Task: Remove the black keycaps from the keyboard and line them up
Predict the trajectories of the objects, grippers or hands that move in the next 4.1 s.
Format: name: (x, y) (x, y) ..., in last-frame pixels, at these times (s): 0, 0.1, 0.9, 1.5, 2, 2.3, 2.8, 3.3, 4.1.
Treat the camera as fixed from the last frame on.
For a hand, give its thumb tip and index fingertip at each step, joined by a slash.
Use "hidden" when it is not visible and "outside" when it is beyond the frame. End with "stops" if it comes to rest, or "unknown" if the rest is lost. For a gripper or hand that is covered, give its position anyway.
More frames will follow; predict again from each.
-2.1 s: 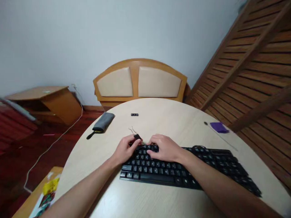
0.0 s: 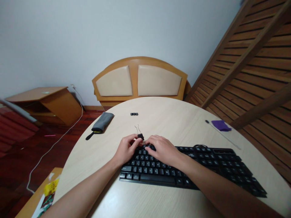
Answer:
black binder clip: (141, 137) (141, 136) (139, 136) (138, 135) (139, 135) (136, 134) stops
black keycap: hidden hidden (145, 144) (144, 145) (143, 145) (145, 142) (147, 134) (141, 111) (140, 113)
left hand: (142, 139)/(143, 144) (142, 139)/(143, 143) (140, 139)/(141, 143) (140, 137)/(139, 142) stops
right hand: (147, 148)/(145, 146) (146, 148)/(145, 146) (147, 147)/(145, 142) (146, 146)/(141, 144) (145, 148)/(142, 146) (147, 143)/(145, 141) (149, 135)/(146, 133) (142, 112)/(141, 112) (140, 115)/(139, 113)

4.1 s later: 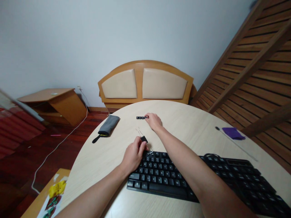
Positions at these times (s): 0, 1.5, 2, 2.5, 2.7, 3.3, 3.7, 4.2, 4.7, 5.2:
black binder clip: (144, 139) (144, 140) (147, 144) (152, 151) (152, 151) (149, 144) (149, 143) (153, 139) (153, 138) (150, 135)
left hand: (145, 142)/(145, 146) (146, 143)/(145, 147) (148, 147)/(148, 150) (153, 153)/(153, 156) (153, 153)/(153, 155) (150, 147)/(148, 152) (151, 145)/(148, 150) (157, 142)/(154, 146) (156, 142)/(154, 147) (154, 137)/(153, 142)
right hand: (146, 119)/(145, 117) (163, 170)/(155, 153) (156, 168)/(153, 152) (156, 162)/(154, 155) (156, 162)/(154, 154) (155, 157)/(152, 152) (154, 156)/(151, 152) (157, 152)/(155, 152) (158, 152)/(157, 151) (158, 152)/(155, 147)

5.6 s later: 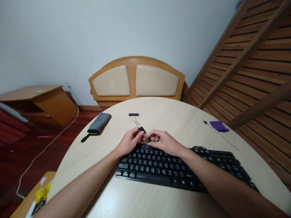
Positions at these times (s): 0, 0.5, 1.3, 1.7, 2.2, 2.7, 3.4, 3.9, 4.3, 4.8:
black keycap: (149, 140) (148, 143) (148, 142) (147, 142) (152, 129) (145, 110) (141, 113) stops
right hand: (148, 144)/(147, 139) (148, 146)/(146, 141) (147, 145)/(146, 143) (147, 145)/(147, 142) (151, 132)/(150, 127) (144, 113)/(143, 112) (141, 116)/(140, 113) (140, 116)/(140, 113) (141, 117)/(142, 109) (159, 130)/(155, 129)

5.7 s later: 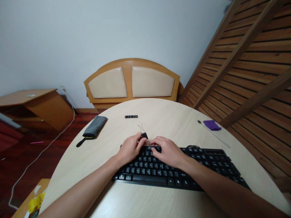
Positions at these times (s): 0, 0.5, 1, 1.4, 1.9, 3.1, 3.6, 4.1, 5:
black binder clip: (144, 136) (144, 136) (147, 138) (147, 138) (148, 139) (148, 141) (149, 142) (147, 138) (145, 136)
left hand: (145, 139)/(144, 143) (146, 139)/(145, 145) (147, 141)/(146, 146) (148, 141)/(146, 147) (148, 143)/(147, 148) (149, 143)/(146, 148) (150, 145)/(148, 149) (147, 141)/(146, 147) (147, 139)/(147, 144)

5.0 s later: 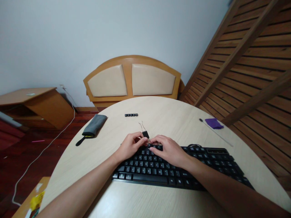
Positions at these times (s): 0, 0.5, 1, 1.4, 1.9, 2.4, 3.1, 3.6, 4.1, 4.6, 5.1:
black keycap: (150, 145) (150, 145) (150, 145) (150, 143) (149, 120) (142, 112) (139, 114) stops
right hand: (151, 148)/(149, 145) (152, 148)/(149, 142) (151, 148)/(149, 145) (152, 146)/(151, 143) (150, 121)/(148, 119) (144, 113)/(142, 112) (142, 116)/(140, 114) stops

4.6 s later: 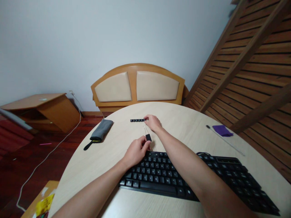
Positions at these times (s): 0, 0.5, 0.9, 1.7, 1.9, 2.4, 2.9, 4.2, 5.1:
black binder clip: (148, 137) (149, 138) (148, 137) (149, 138) (151, 139) (153, 140) (157, 143) stops
left hand: (150, 141)/(150, 147) (150, 141)/(149, 147) (150, 141)/(150, 147) (151, 142)/(150, 148) (152, 143)/(151, 149) (155, 144)/(155, 149) (158, 147)/(157, 154) (158, 148)/(158, 152) (159, 149)/(157, 155)
right hand: (146, 121)/(144, 119) (146, 121)/(144, 119) (145, 121)/(144, 119) (152, 128)/(150, 121) (158, 138)/(159, 137) (165, 156)/(164, 154) (165, 156)/(161, 153) (165, 157)/(161, 150) (162, 158)/(160, 157)

